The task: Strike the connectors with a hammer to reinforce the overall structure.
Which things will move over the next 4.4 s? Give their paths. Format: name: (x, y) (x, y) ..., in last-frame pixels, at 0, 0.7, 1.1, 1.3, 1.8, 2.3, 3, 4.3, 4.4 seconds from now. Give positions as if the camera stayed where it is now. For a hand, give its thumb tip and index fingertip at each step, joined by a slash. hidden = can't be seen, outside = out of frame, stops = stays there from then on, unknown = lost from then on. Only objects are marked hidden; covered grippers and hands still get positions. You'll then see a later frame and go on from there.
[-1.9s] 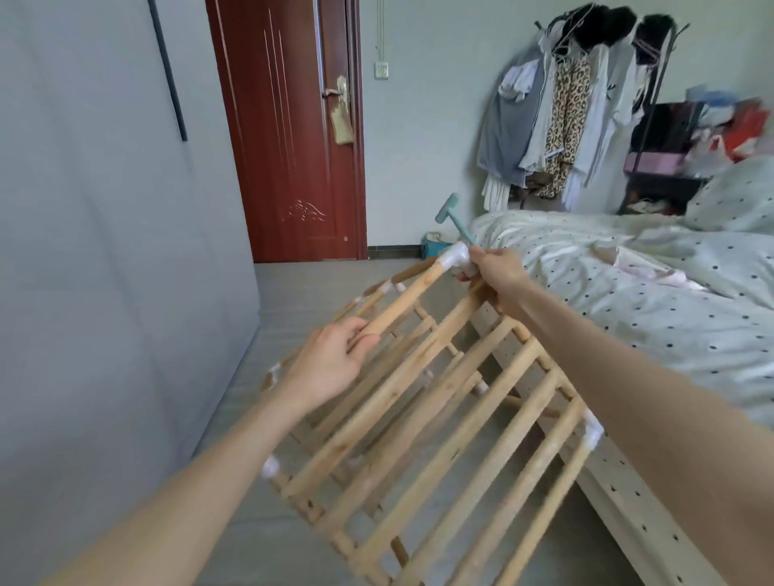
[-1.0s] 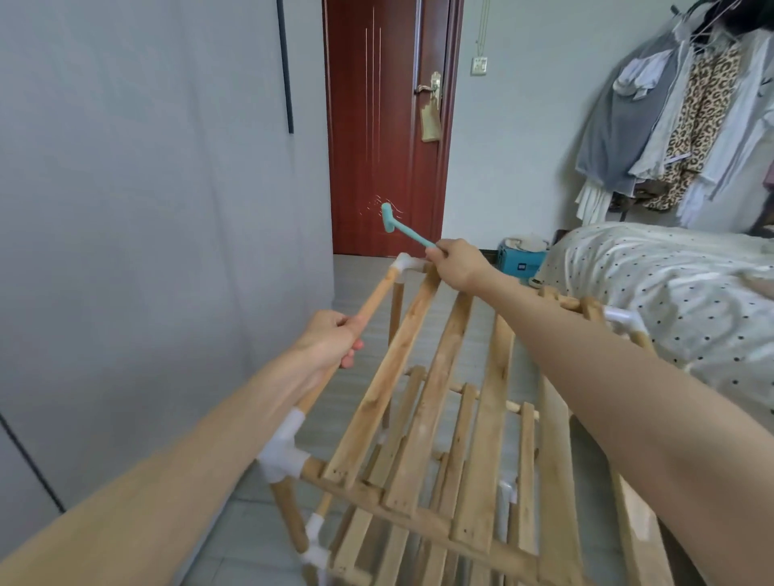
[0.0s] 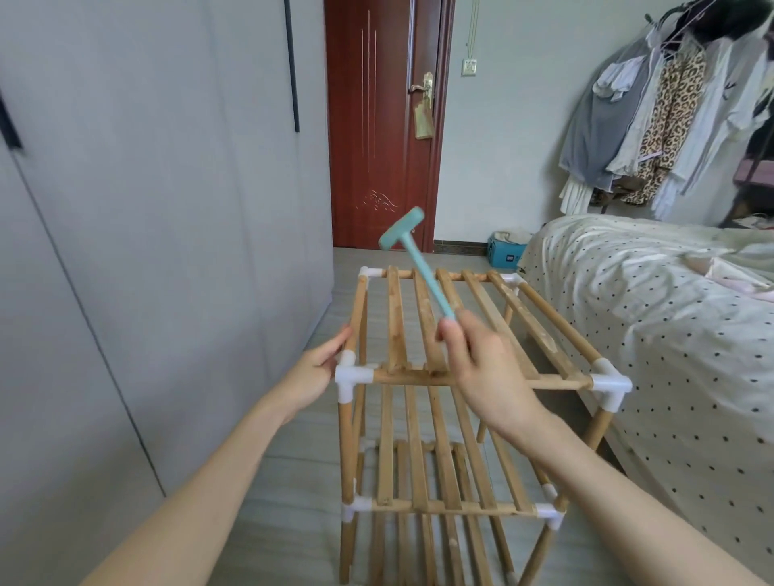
wooden slatted shelf rack: (453, 405) (448, 407) (445, 408) (449, 408) (459, 415) stops
small teal hammer: (421, 263) (367, 378) (445, 271) (425, 348) outside (667, 403) outside outside (687, 401)
left hand: (339, 357)/(355, 327) (335, 376)/(347, 324) (318, 378)/(346, 322) (311, 371)/(345, 323) (489, 348)/(489, 328) (487, 350)/(485, 332) stops
right hand: (435, 325)/(429, 346) (404, 387)/(413, 414) (447, 343)/(443, 369) (459, 370)/(466, 400) outside (701, 438)/(707, 479) outside outside (715, 451)/(725, 478)

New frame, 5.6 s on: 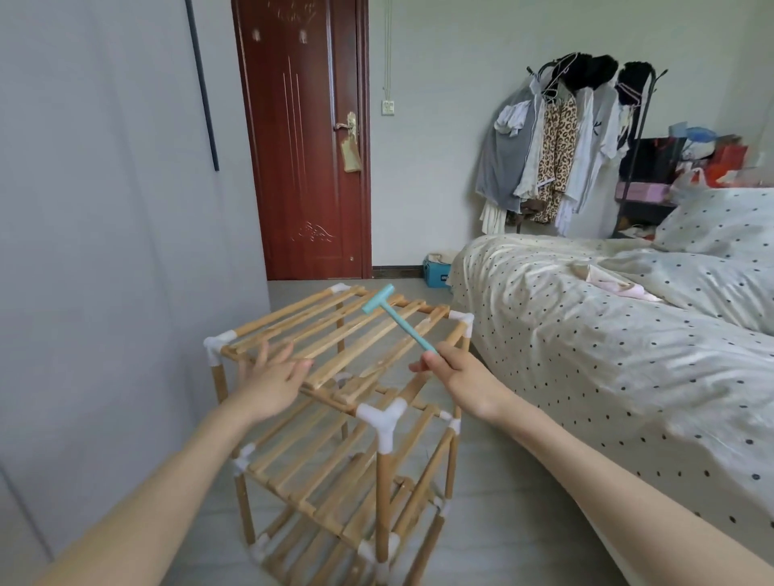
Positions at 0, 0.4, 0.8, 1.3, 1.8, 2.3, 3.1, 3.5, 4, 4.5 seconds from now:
wooden slatted shelf rack: (345, 417) (352, 409) (376, 411) (379, 412) (380, 424) (378, 420) (378, 417) (380, 415) (357, 413) (342, 397)
small teal hammer: (400, 320) (391, 328) (361, 342) (518, 318) (596, 283) (622, 277) (558, 314) (533, 310) (451, 345) (408, 304)
left hand: (307, 356)/(317, 356) (363, 381)/(374, 359) (301, 372)/(306, 343) (345, 365)/(345, 346) (345, 369)/(345, 349) (346, 369)/(346, 350) (345, 369)/(344, 347) (351, 369)/(347, 350) (285, 358)/(280, 335) (409, 383)/(380, 353)
right hand: (423, 349)/(416, 367) (413, 352)/(417, 365) (380, 373)/(377, 382) (539, 339)/(541, 355) (570, 346)/(567, 358) (598, 339)/(587, 346) (579, 352)/(569, 360) (538, 351)/(531, 362) (466, 380)/(454, 380) (419, 331)/(412, 336)

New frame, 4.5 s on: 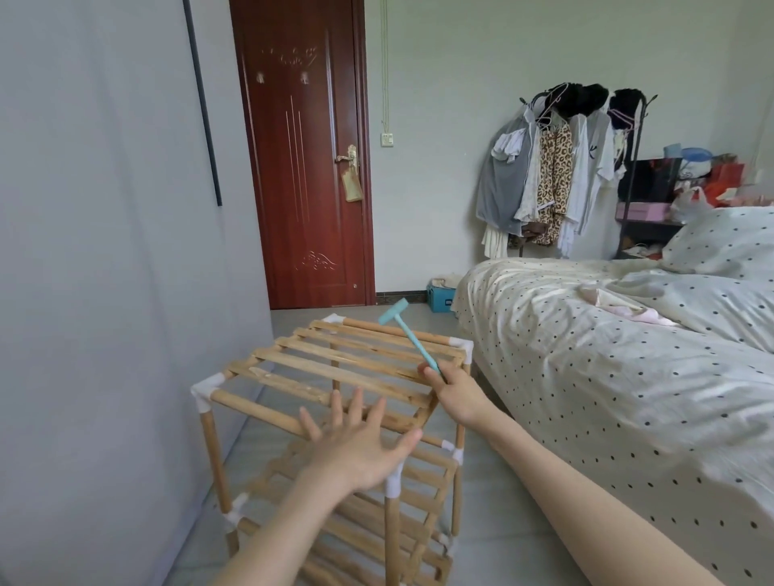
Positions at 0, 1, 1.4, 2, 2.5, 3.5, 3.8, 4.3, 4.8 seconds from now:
wooden slatted shelf rack: (345, 441) (343, 455) (341, 456) (346, 455) (343, 461) stops
small teal hammer: (412, 337) (428, 363) (477, 383) (475, 389) (485, 322) (474, 401) (482, 389) (483, 392) (551, 332)
left hand: (417, 425)/(385, 391) (251, 466)/(273, 393) (269, 470)/(275, 393) (277, 474)/(279, 397) (280, 468)/(279, 397) (281, 481)/(275, 404) (280, 484)/(276, 408) stops
right hand: (425, 367)/(418, 371) (441, 401)/(439, 411) (518, 405)/(513, 406) (527, 410)/(524, 405) (512, 348)/(512, 367) (506, 410)/(504, 425) (514, 409)/(508, 422) (527, 404)/(523, 410) (531, 389)/(535, 404)

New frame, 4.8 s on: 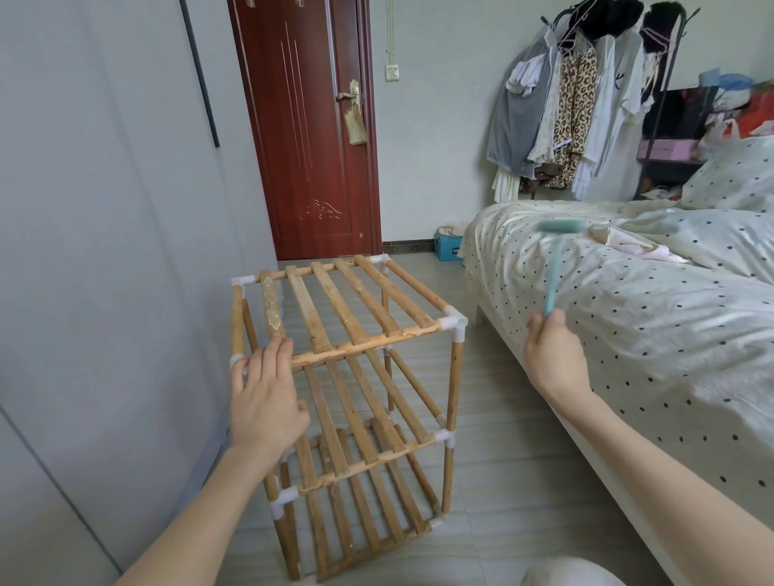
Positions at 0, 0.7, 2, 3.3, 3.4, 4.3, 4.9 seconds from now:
wooden slatted shelf rack: (348, 391) (351, 398) (351, 398) (351, 381) (350, 377) (369, 256) (357, 183)
small teal hammer: (554, 261) (316, 452) outside outside outside outside hidden
left hand: (291, 409)/(285, 344) (294, 461)/(293, 420) outside (242, 305)/(249, 322) (241, 300)/(252, 318) (243, 133)/(266, 155) (276, 100)/(289, 111)
right hand: (532, 319)/(535, 334) (336, 445)/(347, 453) outside (405, 281)/(412, 294) (406, 278)/(413, 294) (419, 127)/(421, 144) (388, 93)/(391, 107)

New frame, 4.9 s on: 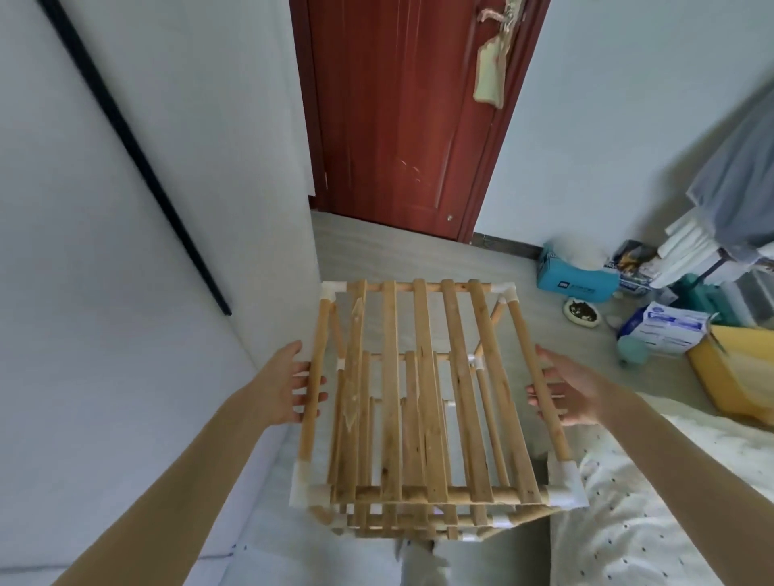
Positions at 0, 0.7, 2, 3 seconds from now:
wooden slatted shelf rack: (423, 411) (422, 217) (313, 142) (298, 169)
left hand: (305, 346)/(325, 373) (357, 159)/(365, 176) (274, 129)/(282, 138) (270, 165)/(277, 168)
right hand: (529, 350)/(521, 387) (473, 145)/(477, 171) (321, 102)/(329, 115) (296, 135)/(303, 146)

